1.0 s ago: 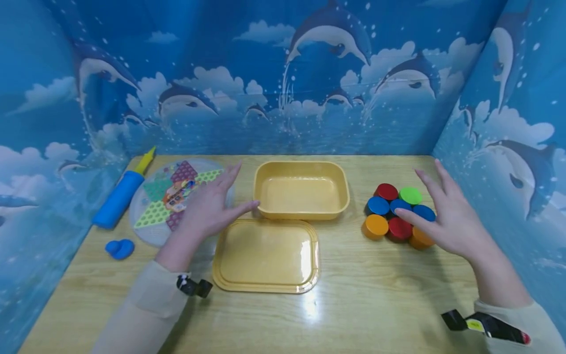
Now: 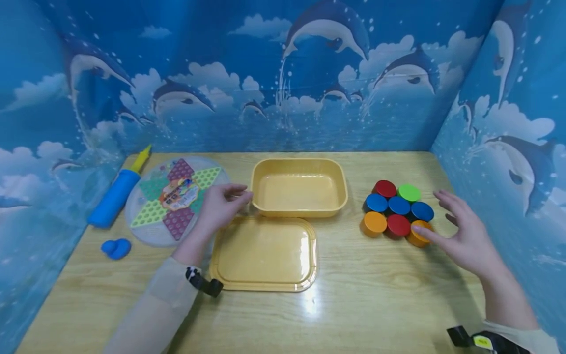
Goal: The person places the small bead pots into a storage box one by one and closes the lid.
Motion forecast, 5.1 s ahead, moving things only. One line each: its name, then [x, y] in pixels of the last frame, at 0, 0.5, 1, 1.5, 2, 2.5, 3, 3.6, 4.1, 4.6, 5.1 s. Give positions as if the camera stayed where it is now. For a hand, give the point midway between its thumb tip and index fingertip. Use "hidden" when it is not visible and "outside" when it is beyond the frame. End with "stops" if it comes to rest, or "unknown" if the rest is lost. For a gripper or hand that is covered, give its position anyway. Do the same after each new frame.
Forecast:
orange bead pot: [420, 234] [420, 234] [423, 232] [425, 234] [429, 222] [400, 199] [363, 185] [326, 172] [297, 169] [276, 174] [268, 180]
right hand: [425, 209] [424, 223] [422, 231] [423, 232] [427, 222] [398, 198] [363, 184] [325, 171] [296, 169] [275, 175] [267, 180]

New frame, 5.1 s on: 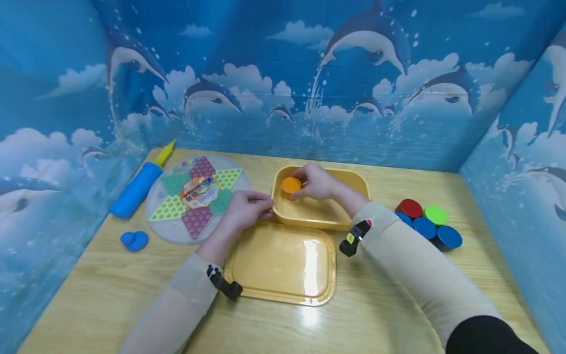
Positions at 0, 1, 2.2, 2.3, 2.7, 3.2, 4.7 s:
blue bead pot: [447, 238] [447, 238] [447, 238] [447, 238] [447, 238] [447, 238] [449, 216]
right hand: [289, 187] [313, 181] [420, 185] [426, 188] [445, 203] [450, 222] [446, 213]

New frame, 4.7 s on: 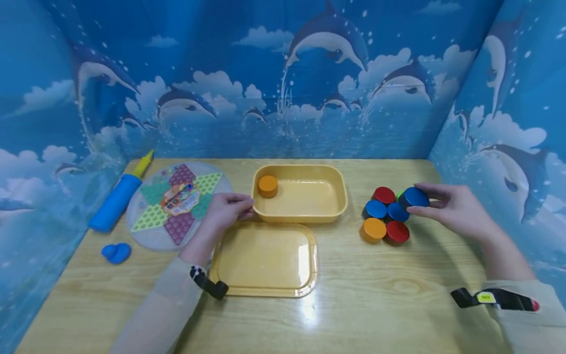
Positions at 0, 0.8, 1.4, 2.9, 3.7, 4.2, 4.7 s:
blue bead pot: [414, 200] [357, 182] [318, 179] [286, 186] stops
right hand: [412, 197] [354, 179] [315, 178] [283, 185] [320, 181] [364, 176] [402, 182]

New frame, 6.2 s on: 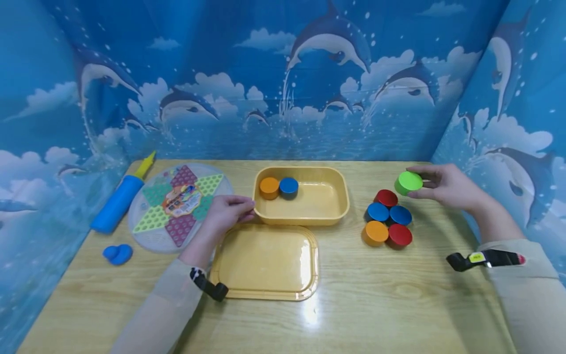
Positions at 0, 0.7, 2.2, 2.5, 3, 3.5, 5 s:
green bead pot: [409, 183] [362, 175] [307, 186] stops
right hand: [406, 182] [360, 175] [304, 186] [304, 187] [325, 176] [360, 177] [402, 235]

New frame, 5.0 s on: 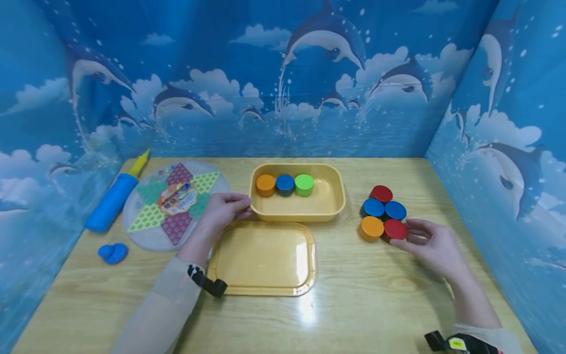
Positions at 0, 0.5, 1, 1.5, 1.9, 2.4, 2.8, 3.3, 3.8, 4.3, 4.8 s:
red bead pot: [394, 231] [395, 231] [406, 226] [398, 201] [372, 188] [349, 176] [338, 174] [329, 178] [326, 180] [324, 182] [324, 184]
right hand: [397, 230] [394, 231] [406, 225] [396, 200] [370, 188] [348, 175] [336, 172] [326, 178] [323, 181] [321, 184] [320, 185]

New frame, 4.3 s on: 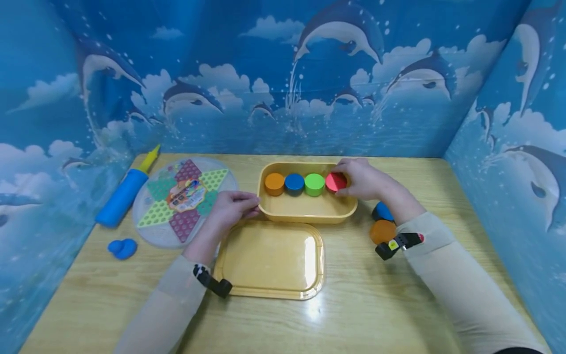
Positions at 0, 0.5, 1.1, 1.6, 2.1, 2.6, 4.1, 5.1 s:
blue bead pot: [408, 220] [408, 220] [408, 220] [408, 220] [408, 220] [408, 220] [411, 206] [355, 196]
right hand: [332, 184] [331, 186] [337, 181] [366, 184] [401, 195] [412, 210] [408, 202] [354, 194]

